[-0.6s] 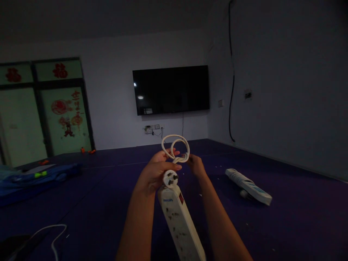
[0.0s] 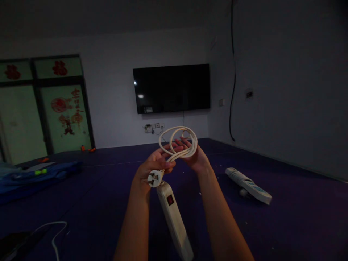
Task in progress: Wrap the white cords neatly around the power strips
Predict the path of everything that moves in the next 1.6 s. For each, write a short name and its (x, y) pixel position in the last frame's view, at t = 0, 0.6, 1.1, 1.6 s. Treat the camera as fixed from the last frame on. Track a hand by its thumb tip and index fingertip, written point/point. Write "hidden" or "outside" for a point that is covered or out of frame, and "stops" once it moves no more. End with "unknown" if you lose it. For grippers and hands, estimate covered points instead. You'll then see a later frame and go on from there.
white power strip with red switch: (175, 222) (171, 230) (165, 214) (175, 226)
left hand: (172, 165)/(175, 142) (182, 163)/(182, 154) (184, 162)/(165, 140) (181, 158)/(170, 140)
right hand: (190, 141)/(182, 139) (204, 134)/(207, 129) (188, 135)/(194, 131) (169, 147)/(174, 138)

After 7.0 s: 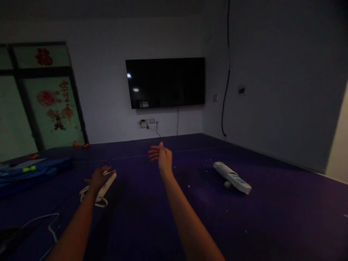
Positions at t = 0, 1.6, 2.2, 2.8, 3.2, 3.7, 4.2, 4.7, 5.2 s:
white power strip with blue sockets: (232, 178) (224, 172) (191, 149) (143, 187) (147, 198) (148, 203) (150, 204) (152, 205) (153, 205)
left hand: (114, 169)/(112, 168) (143, 138)/(146, 141) (175, 157)/(172, 152) (140, 181)/(154, 183) (143, 191)/(155, 196) (147, 195)/(157, 198) (142, 190)/(152, 193) (148, 195)/(153, 198) (150, 194)/(157, 197)
right hand: (161, 143)/(150, 150) (223, 178)/(229, 173) (189, 152)/(192, 144) (165, 192)/(164, 173) (165, 204)/(162, 185) (165, 204)/(161, 197) (170, 202)/(179, 204) (179, 193)/(186, 196) (180, 194)/(181, 195)

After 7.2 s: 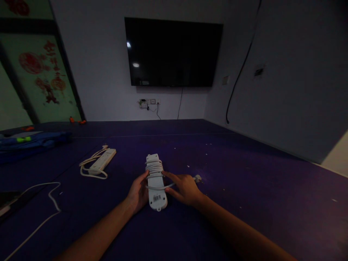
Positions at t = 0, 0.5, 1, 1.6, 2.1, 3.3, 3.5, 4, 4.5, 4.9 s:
white power strip with blue sockets: (156, 181) (155, 179) (152, 184) (152, 185) (152, 188) (160, 187) (160, 187) (157, 193) (154, 188) (152, 189)
left hand: (150, 172)/(158, 172) (149, 172)/(156, 171) (149, 172)/(155, 175) (142, 170)/(156, 172) (144, 168)/(156, 176) (153, 173)/(160, 175) (155, 174)/(160, 176) (152, 173)/(160, 179) (149, 171)/(158, 174) (148, 169)/(158, 175)
right hand: (164, 191)/(162, 173) (166, 185)/(166, 170) (167, 183)/(165, 177) (168, 183)/(167, 180) (173, 177)/(174, 176) (189, 170)/(179, 165) (184, 169)/(176, 162) (160, 194)/(157, 182) (163, 190)/(159, 180) (163, 189)/(161, 182)

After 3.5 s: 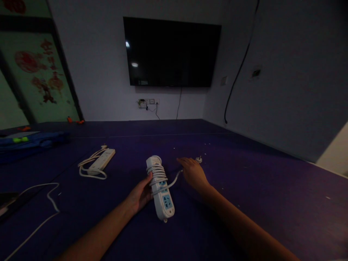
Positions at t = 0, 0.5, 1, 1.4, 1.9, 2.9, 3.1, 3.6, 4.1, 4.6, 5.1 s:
white power strip with blue sockets: (160, 187) (157, 192) (154, 188) (151, 189) (156, 184) (148, 190) (151, 189) (154, 191) (151, 188) (155, 187) (157, 187)
left hand: (154, 174)/(160, 176) (152, 173)/(160, 179) (149, 171)/(157, 173) (147, 169)/(157, 175) (149, 172)/(154, 171) (143, 169)/(155, 177) (143, 170)/(153, 175) (150, 172)/(158, 178) (149, 174)/(158, 175) (152, 175)/(159, 175) (155, 175)/(160, 176)
right hand: (184, 169)/(175, 162) (160, 193)/(157, 182) (162, 189)/(159, 179) (163, 189)/(160, 182) (171, 179)/(169, 177) (171, 179)/(171, 179) (174, 176)/(173, 176) (180, 171)/(177, 169) (177, 172)/(174, 169) (189, 173)/(195, 177) (198, 175)/(198, 179)

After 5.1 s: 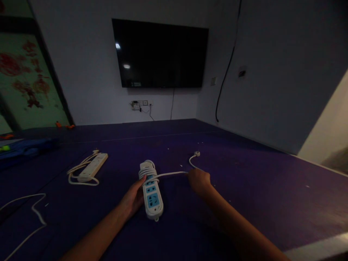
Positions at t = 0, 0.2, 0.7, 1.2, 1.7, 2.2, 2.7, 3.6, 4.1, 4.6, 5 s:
white power strip with blue sockets: (151, 189) (152, 189) (152, 189) (151, 189) (152, 186) (152, 187) (148, 188) (145, 186) (145, 184) (144, 188) (143, 189)
left hand: (149, 177)/(154, 178) (149, 178)/(154, 178) (149, 177)/(152, 177) (149, 176)/(153, 177) (145, 176)/(151, 177) (144, 174)/(153, 176) (140, 172)/(152, 177) (135, 173)/(148, 175) (139, 173)/(147, 172) (136, 172)/(152, 178) (139, 173)/(148, 177)
right hand: (192, 174)/(192, 178) (188, 168)/(188, 169) (167, 183)/(157, 169) (157, 191)/(152, 186) (160, 185)/(155, 181) (160, 187)/(154, 181) (161, 187)/(154, 182) (162, 183)/(160, 181) (167, 175)/(166, 174) (169, 172)/(166, 171) (176, 165)/(173, 164)

